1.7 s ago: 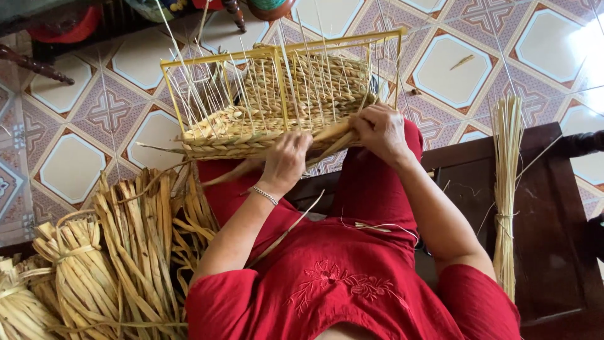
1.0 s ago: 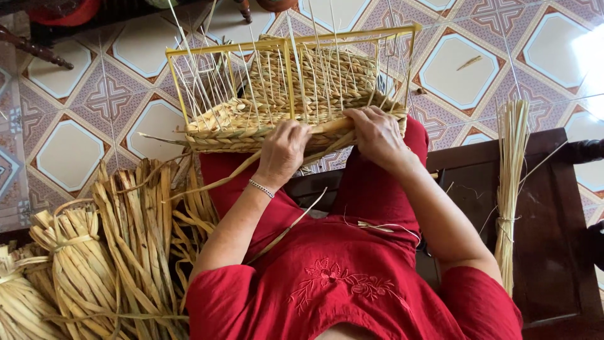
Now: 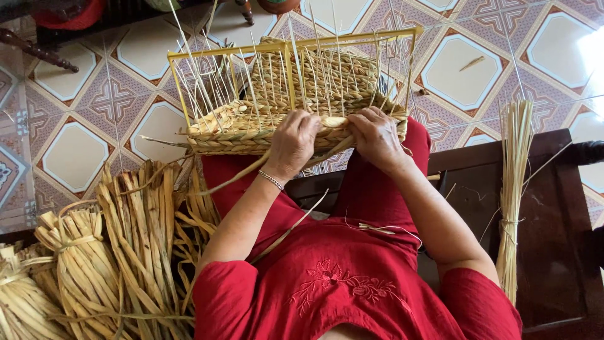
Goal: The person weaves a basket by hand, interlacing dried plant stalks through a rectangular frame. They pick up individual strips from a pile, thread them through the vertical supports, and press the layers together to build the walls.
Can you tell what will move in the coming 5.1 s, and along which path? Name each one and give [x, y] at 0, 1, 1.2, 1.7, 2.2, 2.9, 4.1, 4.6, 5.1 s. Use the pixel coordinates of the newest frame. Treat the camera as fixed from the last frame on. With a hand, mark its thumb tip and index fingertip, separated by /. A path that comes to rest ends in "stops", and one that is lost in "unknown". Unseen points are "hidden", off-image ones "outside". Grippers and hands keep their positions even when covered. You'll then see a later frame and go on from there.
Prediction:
long dried plant stalk: [311, 125] [306, 160] [305, 158] [308, 131] [306, 135] [270, 144] [305, 164] [250, 146] [250, 130]
left hand: [321, 123]/[316, 120] [350, 136]/[347, 122] [344, 127]/[342, 121] [307, 136]/[309, 133] [301, 135]/[303, 131] [339, 119]/[338, 119] [314, 149]/[313, 137] [323, 139]/[323, 132] [337, 120]/[332, 119]
right hand: [349, 126]/[348, 119] [352, 123]/[350, 118] [352, 124]/[349, 118] [351, 121]/[349, 113] [348, 140]/[343, 122] [358, 125]/[356, 120] [346, 113]/[358, 90] [345, 133]/[344, 124] [349, 128]/[347, 123]

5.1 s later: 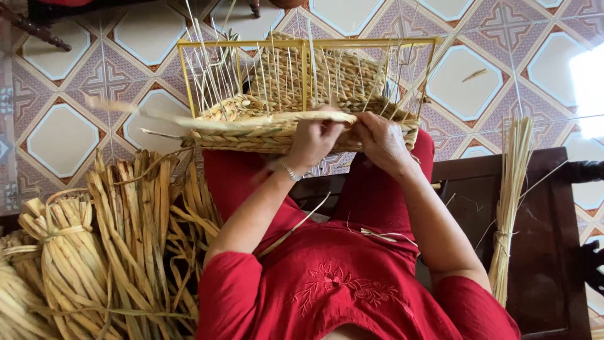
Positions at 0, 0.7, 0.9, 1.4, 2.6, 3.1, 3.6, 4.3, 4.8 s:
partly woven basket with yellow rectangular frame: [306, 96] [308, 94] [307, 91] [305, 94] [315, 93] [319, 92] [318, 94] [325, 95] [326, 93]
long dried plant stalk: [255, 122] [281, 140] [276, 148] [282, 156] [315, 157] [322, 152] [260, 125] [276, 117] [271, 144]
left hand: [344, 117]/[339, 115] [300, 132]/[301, 130] [304, 134]/[304, 132] [300, 133]/[303, 131] [307, 129]/[306, 118] [318, 165]/[305, 140] [313, 133]/[309, 128] [335, 154]/[337, 154] [293, 140]/[297, 134]
right hand: [355, 126]/[354, 120] [346, 120]/[348, 117] [347, 113]/[351, 113] [347, 131]/[333, 117] [343, 132]/[336, 120] [345, 114]/[357, 93] [335, 132]/[336, 125] [339, 120]/[340, 110] [340, 113]/[342, 108]

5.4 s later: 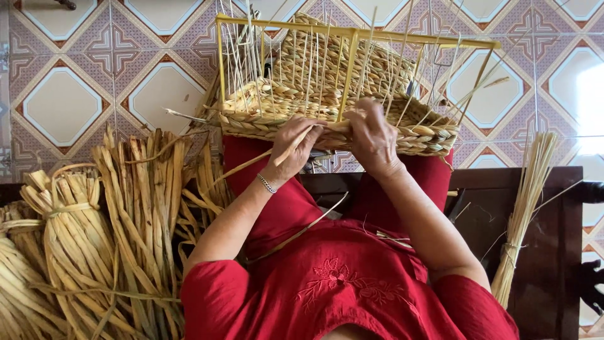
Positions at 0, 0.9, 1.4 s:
long dried plant stalk: [269, 153] [342, 80] [324, 132]
left hand: [321, 129]/[323, 122] [338, 99]/[337, 78] [318, 119]/[320, 113]
right hand: [346, 114]/[351, 108] [348, 115]/[351, 119] [360, 120]/[358, 110]

